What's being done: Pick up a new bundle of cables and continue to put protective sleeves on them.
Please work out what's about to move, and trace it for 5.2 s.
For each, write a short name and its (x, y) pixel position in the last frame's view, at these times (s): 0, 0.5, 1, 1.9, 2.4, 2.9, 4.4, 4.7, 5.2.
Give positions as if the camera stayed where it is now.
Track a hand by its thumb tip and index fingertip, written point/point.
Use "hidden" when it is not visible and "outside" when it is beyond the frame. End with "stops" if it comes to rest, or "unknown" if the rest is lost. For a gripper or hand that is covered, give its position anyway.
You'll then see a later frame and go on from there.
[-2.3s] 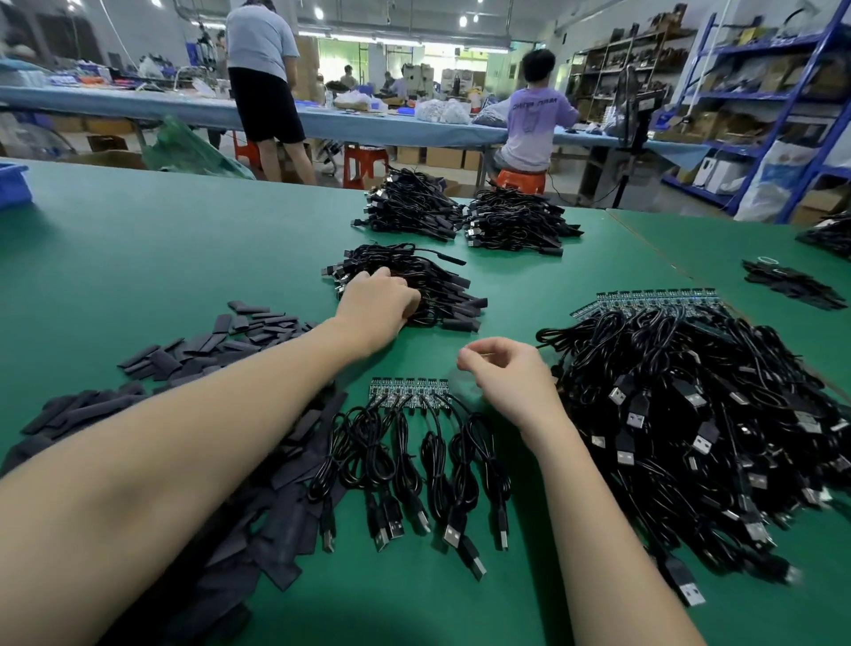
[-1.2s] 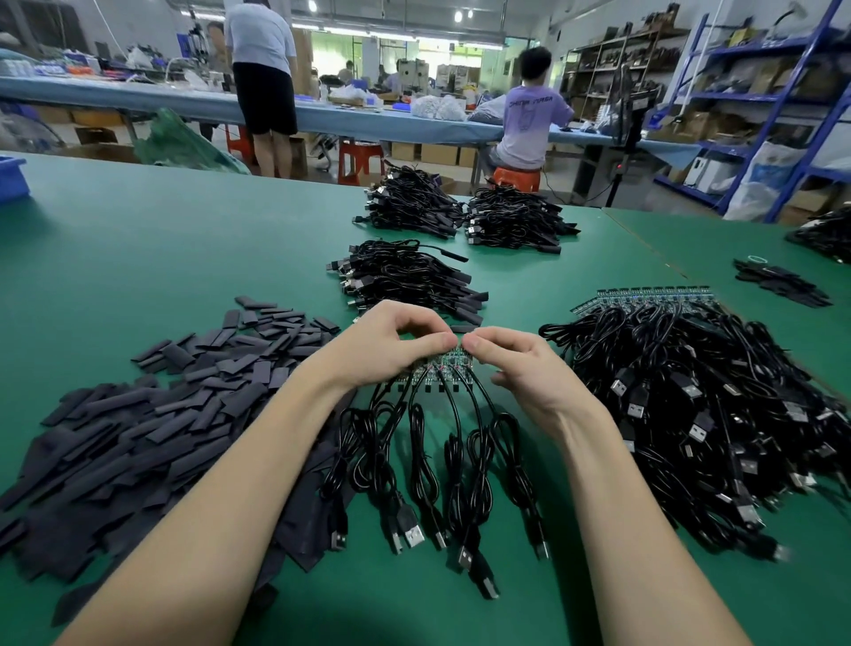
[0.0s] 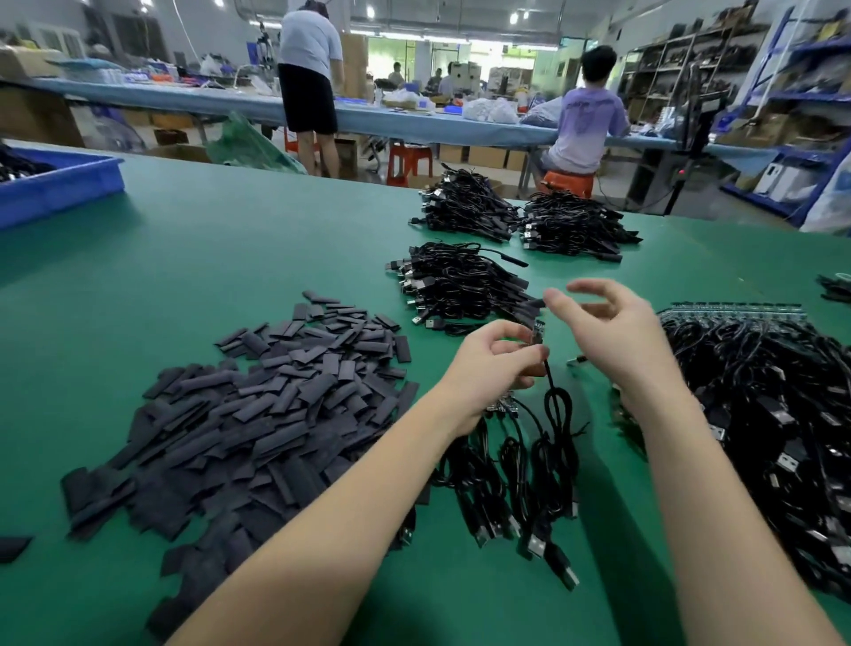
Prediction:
coiled black USB cable: (561, 433) (558, 433) (555, 432) (554, 437) (553, 441) (551, 435) (549, 424) (545, 421) (550, 413)
flat dark gray protective sleeve: hidden hidden (433, 294) (579, 306) (584, 312) (593, 322) (574, 323) (564, 330) (555, 320)

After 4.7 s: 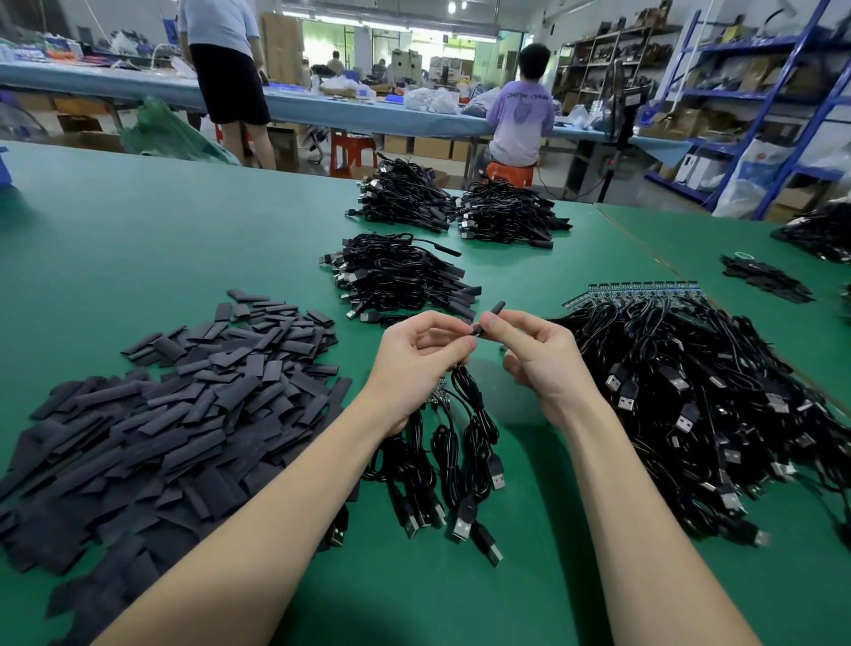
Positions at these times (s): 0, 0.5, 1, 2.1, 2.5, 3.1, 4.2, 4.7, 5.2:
coiled black USB cable: (475, 406) (478, 398) (476, 399) (423, 303) hidden hidden hidden hidden hidden
coiled black USB cable: hidden hidden hidden (473, 457) (473, 457) (485, 478) (493, 430) stops
coiled black USB cable: hidden hidden hidden (445, 463) (445, 463) (458, 481) (451, 474) stops
left hand: (477, 342)/(472, 332) (472, 334)/(457, 330) (471, 334)/(455, 330) (412, 300)/(420, 288) (425, 344)/(422, 345) (450, 352)/(450, 365) (474, 346)/(468, 340) (468, 358)/(470, 358) unknown
right hand: (483, 316)/(482, 324) (477, 306)/(484, 285) (474, 308)/(480, 293) (486, 310)/(481, 313) (454, 345)/(455, 352) (448, 349)/(449, 364) (481, 307)/(482, 323) (406, 300)/(405, 303) (299, 380)/(309, 370)

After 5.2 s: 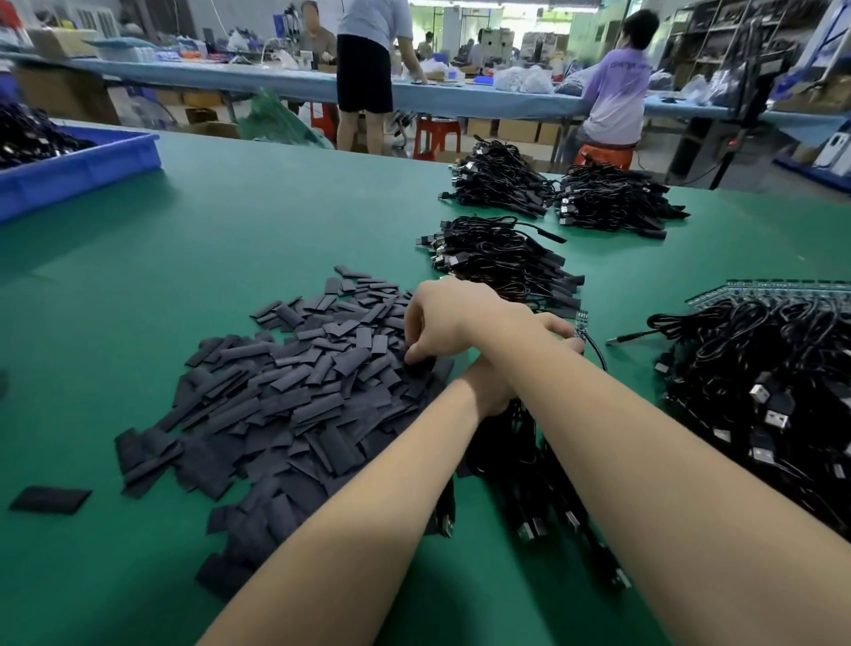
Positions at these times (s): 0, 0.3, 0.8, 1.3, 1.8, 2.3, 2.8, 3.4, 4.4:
coiled black USB cable: (605, 428) (604, 430) (603, 433) (609, 435) (617, 446) (619, 444) (597, 416) (574, 403) (574, 393)
flat dark gray protective sleeve: (418, 365) (464, 313) (627, 284) (627, 284) (618, 294) (633, 298) (627, 299) stops
right hand: (403, 356)/(414, 347) (449, 301)/(463, 301) (623, 272)/(611, 281) (629, 276)/(618, 277) (614, 280)/(604, 286) (644, 297)/(610, 288) (622, 289)/(614, 298) (619, 287)/(606, 298) (614, 296)/(603, 301)

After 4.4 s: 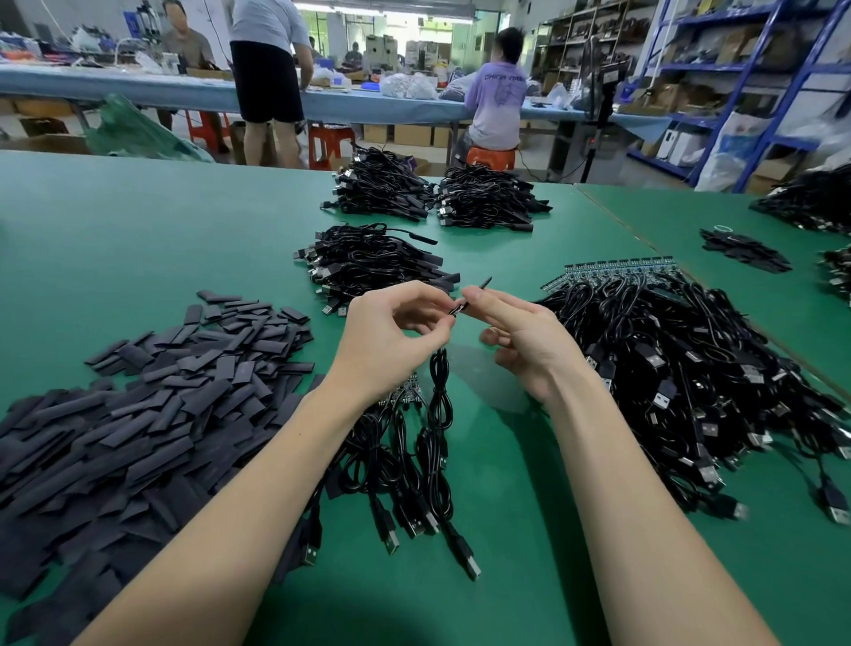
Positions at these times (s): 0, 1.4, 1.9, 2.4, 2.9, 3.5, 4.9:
flat dark gray protective sleeve: (475, 293) (463, 288) (461, 299) (459, 292) (455, 291) (459, 293) hidden
left hand: (443, 323)/(453, 310) (449, 316)/(432, 308) (451, 317)/(436, 309) (447, 317)/(432, 310) (444, 316)/(432, 311) (448, 317)/(436, 312) (394, 327)/(402, 322)
right hand: (465, 293)/(462, 298) (464, 284)/(467, 267) (463, 286)/(464, 275) (460, 288)/(465, 272) (455, 288)/(463, 268) (457, 287)/(470, 273) (429, 335)/(425, 344)

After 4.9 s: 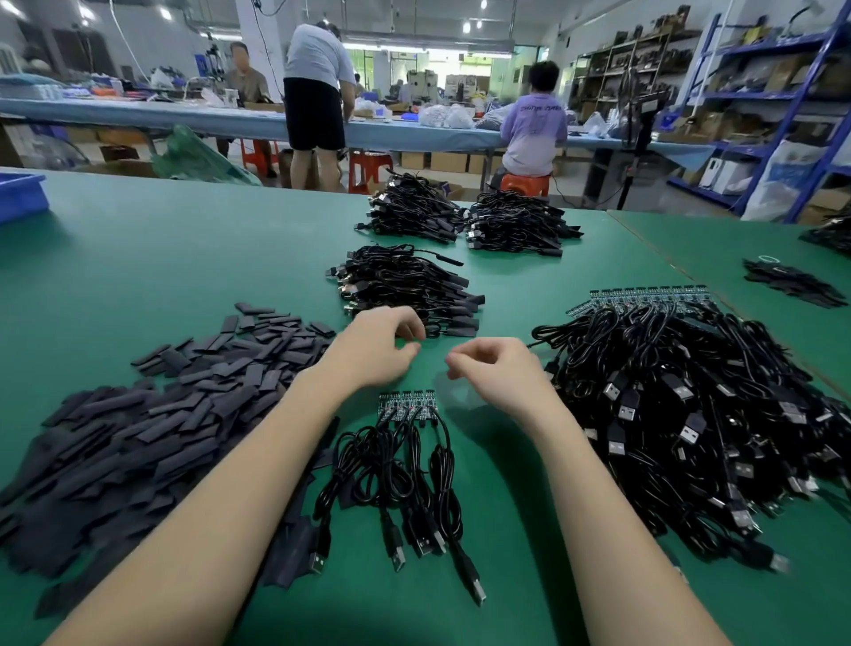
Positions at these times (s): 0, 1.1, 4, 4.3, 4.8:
coiled black USB cable: (444, 485) (452, 491) (457, 441) (457, 440) (447, 447)
flat dark gray protective sleeve: hidden hidden (390, 310) (487, 289) (481, 303)
left hand: (416, 345)/(423, 341) (436, 350)/(436, 369) (450, 348)/(447, 344) (447, 342)/(452, 347) (450, 338)/(458, 347)
right hand: (450, 354)/(445, 362) (434, 344)/(434, 361) (387, 306)/(403, 303) (474, 294)/(471, 287) (470, 305)/(471, 299)

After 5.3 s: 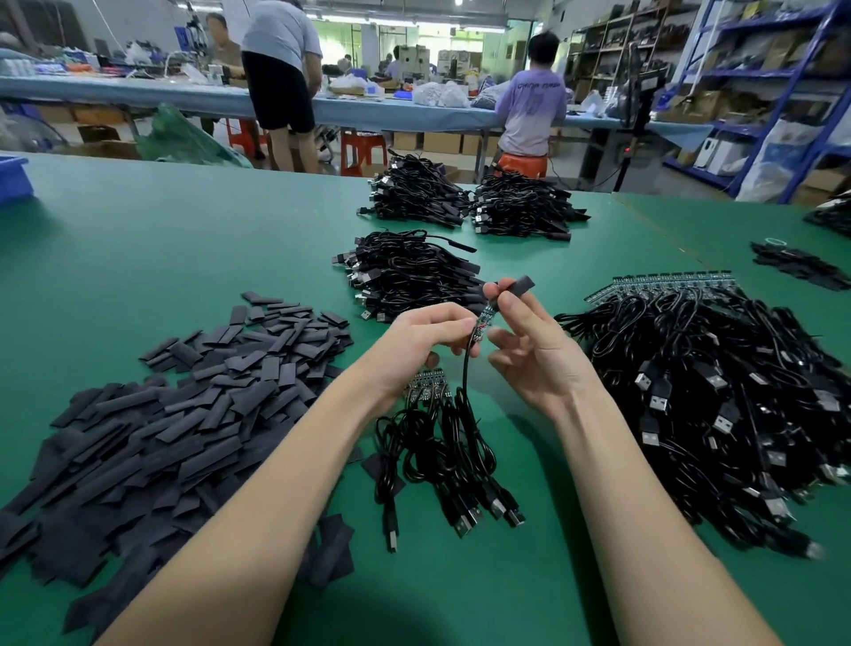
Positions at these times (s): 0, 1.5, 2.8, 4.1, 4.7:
coiled black USB cable: (472, 433) (456, 404) (466, 390) (488, 362) (432, 293)
flat dark gray protective sleeve: (513, 292) (503, 299) (496, 296) (527, 284) (478, 310)
left hand: (480, 321)/(483, 334) (484, 331)/(482, 318) (482, 323)/(475, 318) (495, 346)/(484, 338) (424, 282)/(434, 279)
right hand: (501, 299)/(495, 286) (490, 301)/(477, 295) (498, 287)/(507, 272) (529, 275)/(541, 269) (516, 307)/(504, 309)

